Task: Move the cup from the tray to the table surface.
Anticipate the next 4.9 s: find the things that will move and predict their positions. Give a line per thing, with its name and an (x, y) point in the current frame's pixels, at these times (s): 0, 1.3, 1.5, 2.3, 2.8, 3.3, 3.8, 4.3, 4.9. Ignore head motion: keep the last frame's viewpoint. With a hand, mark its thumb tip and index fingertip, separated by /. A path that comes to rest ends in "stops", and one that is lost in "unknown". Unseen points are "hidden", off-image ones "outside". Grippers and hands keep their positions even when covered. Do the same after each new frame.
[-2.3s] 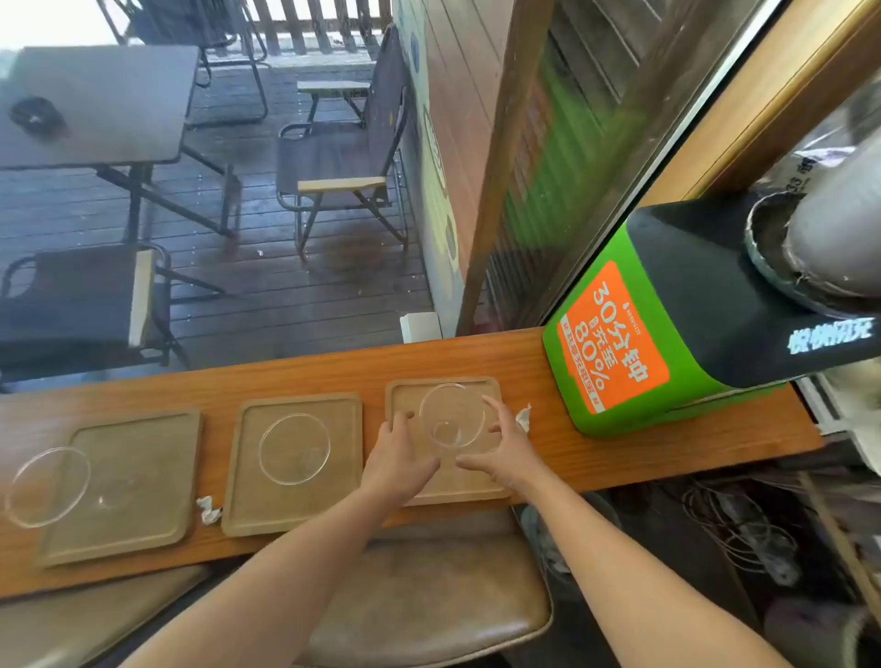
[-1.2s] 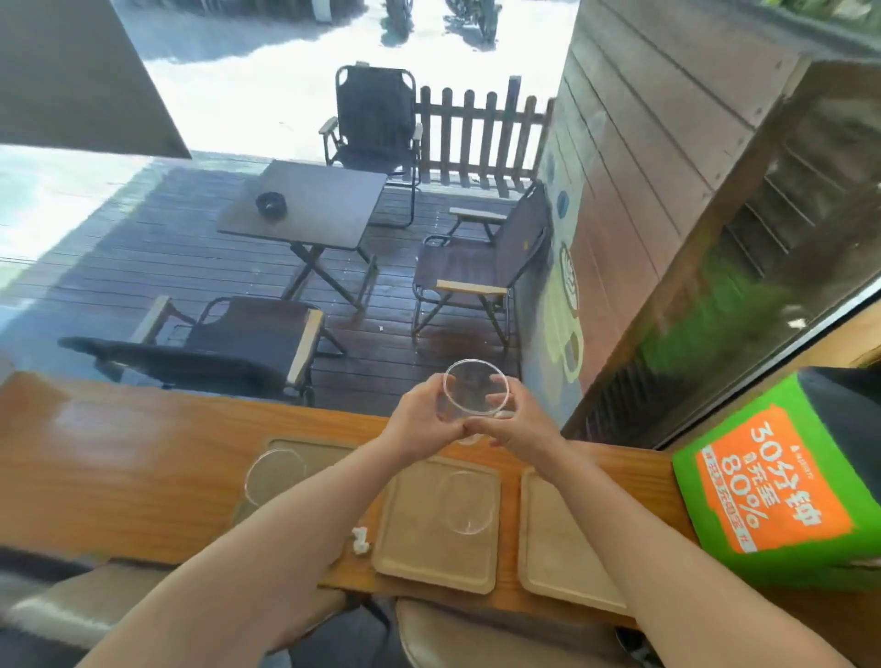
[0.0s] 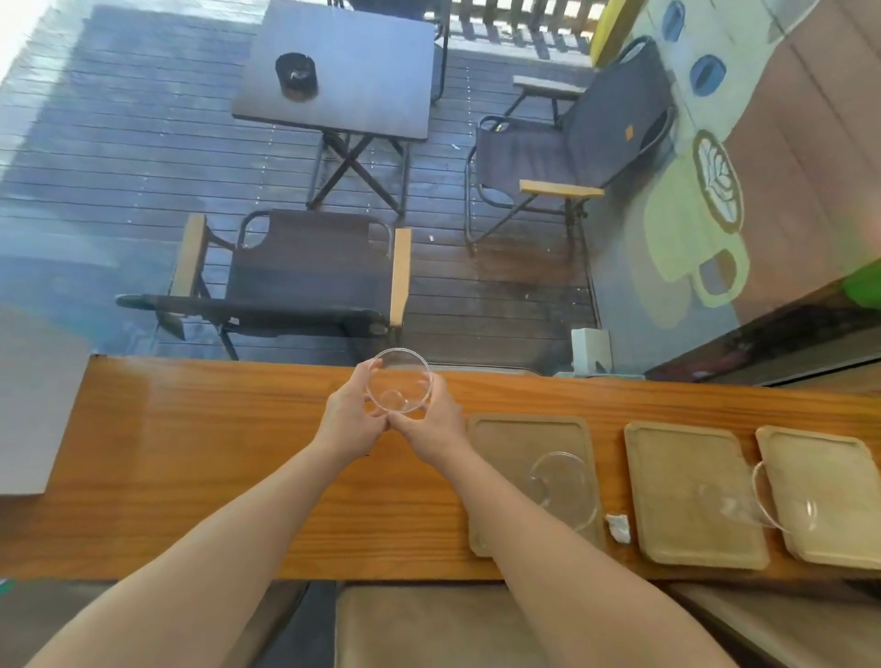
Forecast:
clear plastic cup: (562, 489) (562, 489) (558, 492) (420, 491) (324, 421) (318, 392) stops
clear plastic cup: (768, 500) (768, 500) (768, 500) (768, 500) (768, 500) (768, 500) (768, 500) (768, 500) (765, 440)
left hand: (392, 414)/(383, 362) (511, 501)/(515, 455) (531, 516)/(531, 459) (401, 519)/(399, 457) (310, 451)/(299, 397) (309, 425)/(293, 379) (381, 508)/(378, 507) (656, 488)/(650, 470) (752, 490)/(722, 431)
right hand: (384, 412)/(414, 373) (635, 479)/(631, 445) (583, 534)/(596, 468) (418, 533)/(431, 466) (327, 456)/(349, 415) (318, 454)/(344, 404) (416, 467)/(408, 468) (718, 520)/(711, 525) (749, 487)/(766, 461)

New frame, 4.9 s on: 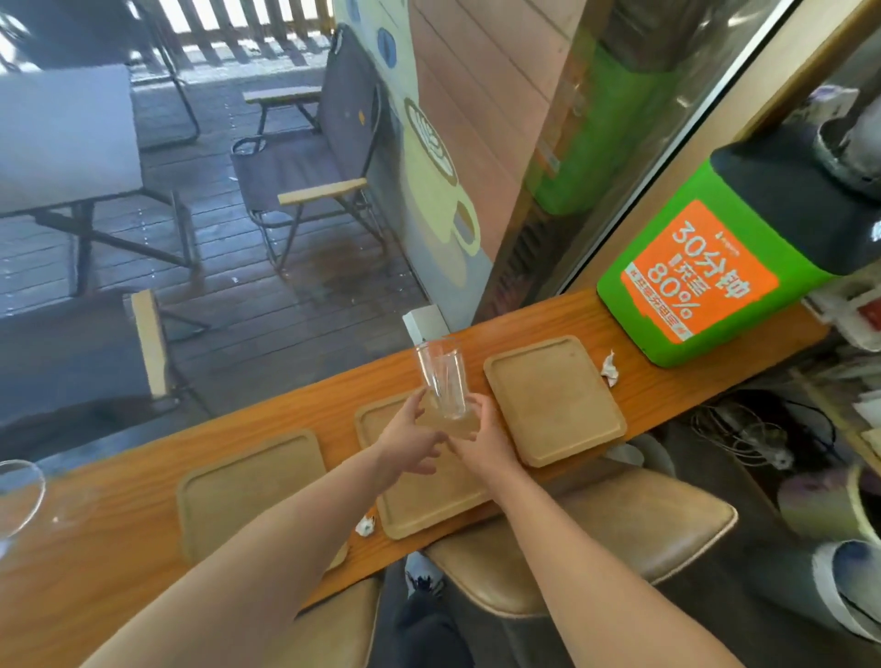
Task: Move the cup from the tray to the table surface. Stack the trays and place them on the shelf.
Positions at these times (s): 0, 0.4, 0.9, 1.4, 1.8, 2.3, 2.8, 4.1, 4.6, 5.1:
clear plastic cup: (445, 381) (419, 364) (272, 391) (151, 430) (117, 445) (119, 457) (107, 456) stops
square wooden tray: (257, 507) (257, 507) (257, 507) (257, 507) (257, 507) (257, 507) (256, 524) (433, 450) stops
left hand: (446, 433)/(423, 386) (420, 382)/(402, 378) (281, 437)/(253, 395) (164, 478)/(131, 441) (146, 482)/(111, 455) (150, 492)/(114, 469) (166, 516)/(148, 513) (376, 462)/(375, 454) (368, 478)/(377, 476) (386, 458)/(371, 461)
right hand: (442, 431)/(460, 398) (429, 379)/(437, 382) (270, 436)/(302, 400) (142, 484)/(177, 424) (137, 484)/(148, 440) (148, 492)/(162, 448) (263, 470)/(271, 442) (487, 427)/(492, 411) (482, 422)/(484, 405) (463, 419)/(484, 415)

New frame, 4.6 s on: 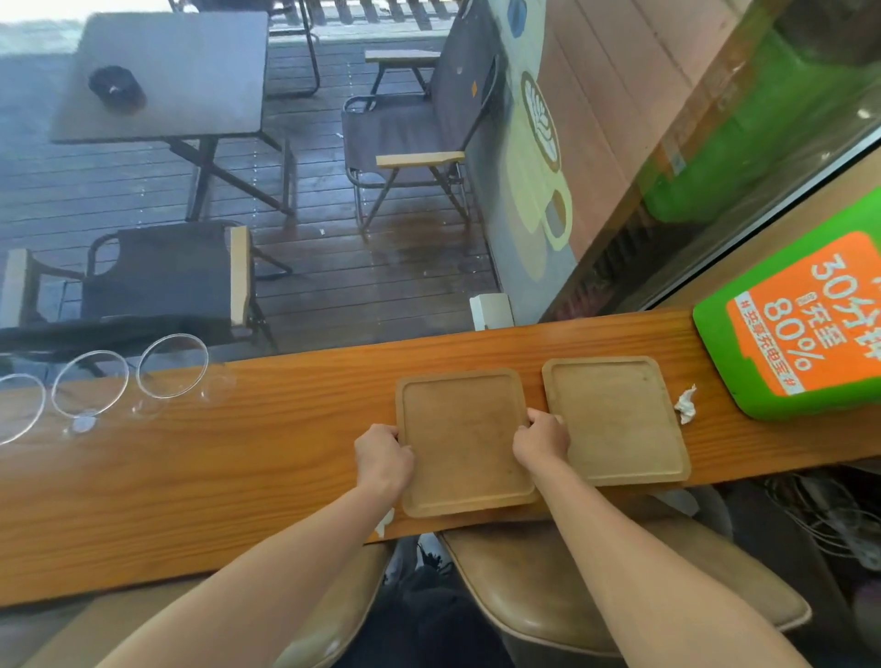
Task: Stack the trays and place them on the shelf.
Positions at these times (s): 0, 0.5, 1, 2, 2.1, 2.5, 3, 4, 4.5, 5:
square wooden tray: (465, 442) (466, 444) (527, 402) (602, 413) (603, 413) (602, 415) (611, 405) outside outside outside
square wooden tray: (465, 448) (465, 448) (526, 407) (611, 414) (612, 415) (611, 417) (621, 409) outside outside outside
square wooden tray: (617, 420) (617, 420) (617, 420) (617, 420) (617, 420) (611, 423) (621, 419) outside outside outside
left hand: (400, 450)/(409, 450) (422, 435)/(406, 434) (463, 393)/(475, 384) (563, 415)/(558, 399) (566, 416)/(556, 398) (585, 406)/(565, 405) (587, 361)/(566, 392) outside outside outside
right hand: (528, 425)/(534, 409) (508, 417)/(531, 419) (577, 373)/(596, 392) (651, 379)/(659, 388) (653, 381)/(664, 390) (653, 388)/(670, 396) (672, 365)/(673, 388) outside outside outside

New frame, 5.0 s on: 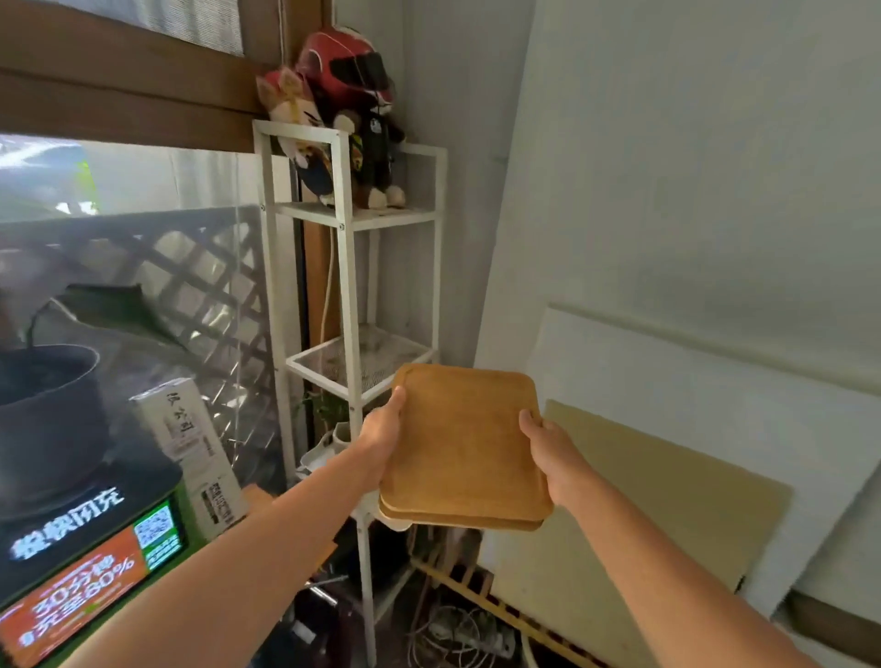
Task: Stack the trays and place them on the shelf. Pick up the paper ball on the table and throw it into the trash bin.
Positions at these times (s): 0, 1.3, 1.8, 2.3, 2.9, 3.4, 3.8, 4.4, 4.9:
square wooden tray: (464, 443) (371, 363) (365, 368) (372, 353) (369, 349) (369, 349) hidden hidden hidden
square wooden tray: (463, 449) (373, 365) (367, 370) (374, 355) (373, 354) (373, 354) hidden hidden hidden
square wooden tray: (461, 455) (380, 362) (373, 369) (378, 356) (377, 360) (377, 360) hidden hidden hidden
left hand: (402, 384)/(409, 410) (339, 344)/(341, 360) (335, 350)/(331, 366) (355, 339)/(337, 337) (332, 524)/(314, 517) outside outside outside outside
right hand: (521, 406)/(514, 421) (387, 321)/(387, 335) (382, 334)/(382, 341) (394, 322)/(393, 324) (384, 488)/(388, 487) outside outside outside outside

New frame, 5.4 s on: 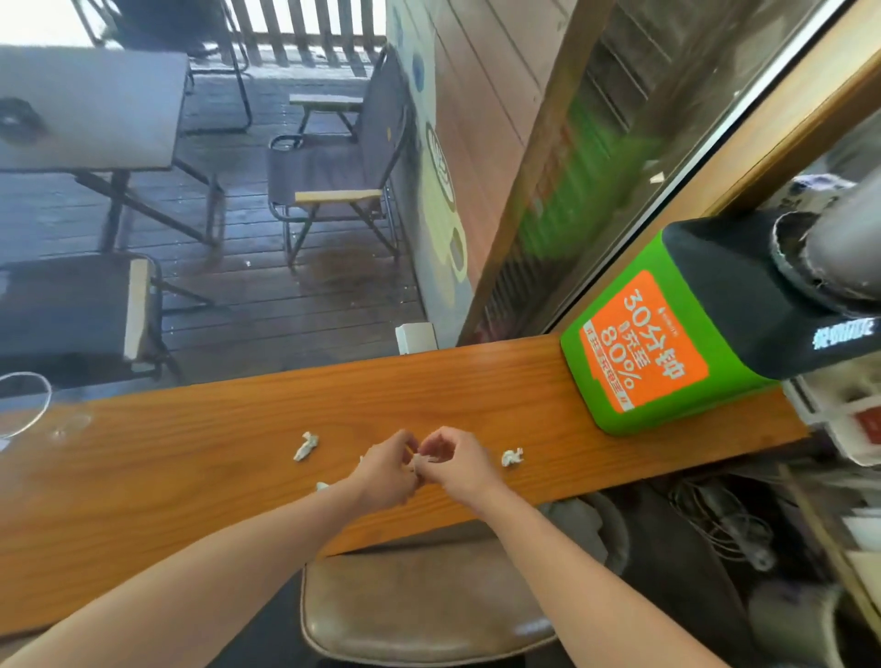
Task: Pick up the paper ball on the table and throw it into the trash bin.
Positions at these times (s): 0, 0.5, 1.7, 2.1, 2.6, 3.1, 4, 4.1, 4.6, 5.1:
crumpled white paper ball: (306, 446) (306, 446) (306, 446) (306, 446) (306, 446) (306, 446) (306, 446) (306, 446) (367, 456) (621, 487)
twisted white paper wad: (368, 478) (368, 478) (368, 478) (357, 498) hidden hidden hidden hidden hidden hidden
crumpled white paper ball: (512, 457) (512, 457) (468, 460) hidden hidden hidden hidden hidden hidden hidden
left hand: (425, 474)/(421, 458) (395, 485)/(411, 485) (371, 475)/(364, 475) (374, 502)/(357, 472) (353, 453)/(340, 463) (263, 524)/(233, 522) (250, 505)/(247, 505) (259, 506)/(260, 501) (324, 454)/(308, 467) (606, 467)/(567, 472)
right hand: (415, 463)/(419, 456) (421, 476)/(412, 469) (463, 459)/(454, 445) (455, 461)/(448, 457) (439, 430)/(449, 421) (382, 443)/(385, 453) (335, 469)/(324, 466) (322, 455)/(307, 443) (374, 447)/(371, 449) (647, 506)/(633, 487)

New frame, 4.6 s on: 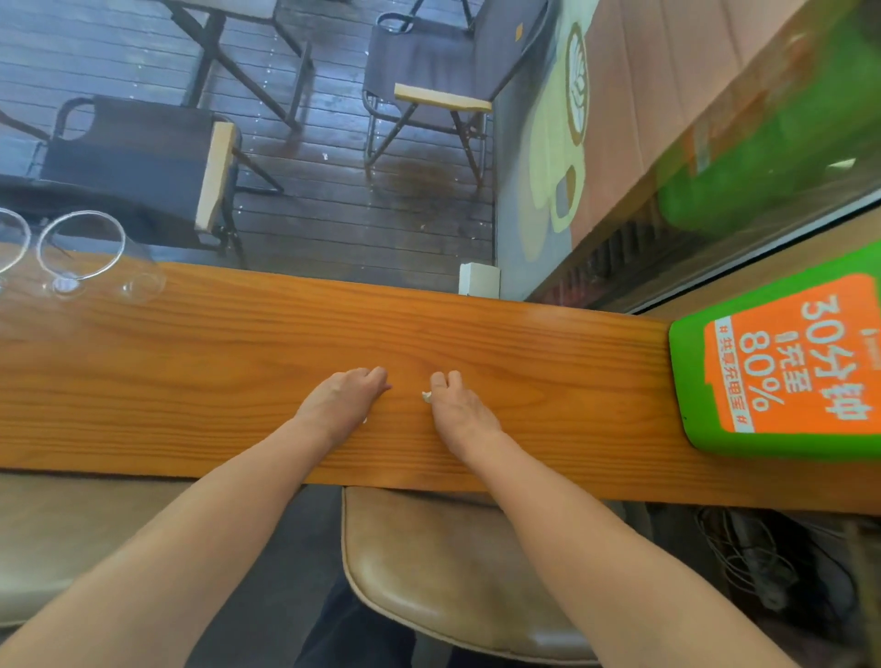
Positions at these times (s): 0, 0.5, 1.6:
crumpled white paper ball: (428, 397) (703, 512) hidden
left hand: (388, 384)/(370, 393) (707, 491)/(655, 482) (617, 503)/(599, 504)
right hand: (441, 391)/(435, 391) (733, 544)/(722, 518) (640, 528)/(625, 532)

